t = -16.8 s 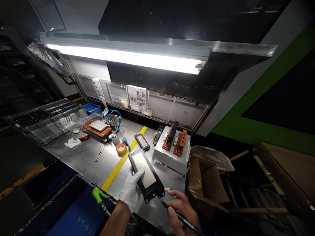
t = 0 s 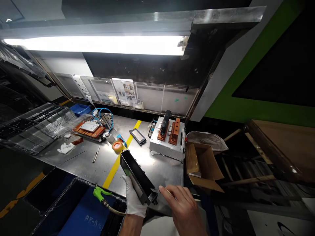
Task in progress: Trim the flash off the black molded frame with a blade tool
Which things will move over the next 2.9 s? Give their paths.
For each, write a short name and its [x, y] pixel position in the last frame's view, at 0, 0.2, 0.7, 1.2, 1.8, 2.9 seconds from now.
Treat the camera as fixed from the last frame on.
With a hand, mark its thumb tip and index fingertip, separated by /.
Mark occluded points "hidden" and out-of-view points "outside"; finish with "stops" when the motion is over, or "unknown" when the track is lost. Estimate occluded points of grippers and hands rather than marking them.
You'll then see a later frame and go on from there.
black molded frame: [138, 177] [130, 185] [137, 182] [143, 189] [145, 192] [145, 193]
white-handled blade tool: [181, 196] [184, 184] [169, 196] [168, 188] [168, 185] [165, 179]
left hand: [126, 176]/[139, 171] [120, 180]/[133, 170] [127, 176]/[138, 178] [135, 177]/[147, 184] [136, 179]/[145, 189] [138, 182]/[149, 187]
right hand: [175, 195]/[160, 187] [185, 188]/[171, 178] [171, 198]/[156, 194] [168, 191]/[155, 187] [168, 186]/[156, 183] [165, 179]/[153, 178]

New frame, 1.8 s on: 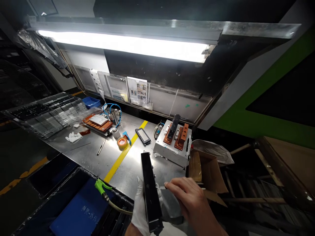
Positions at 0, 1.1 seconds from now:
white-handled blade tool: [178, 188] [175, 181]
right hand: [178, 190]/[166, 184] [174, 182]/[163, 179]

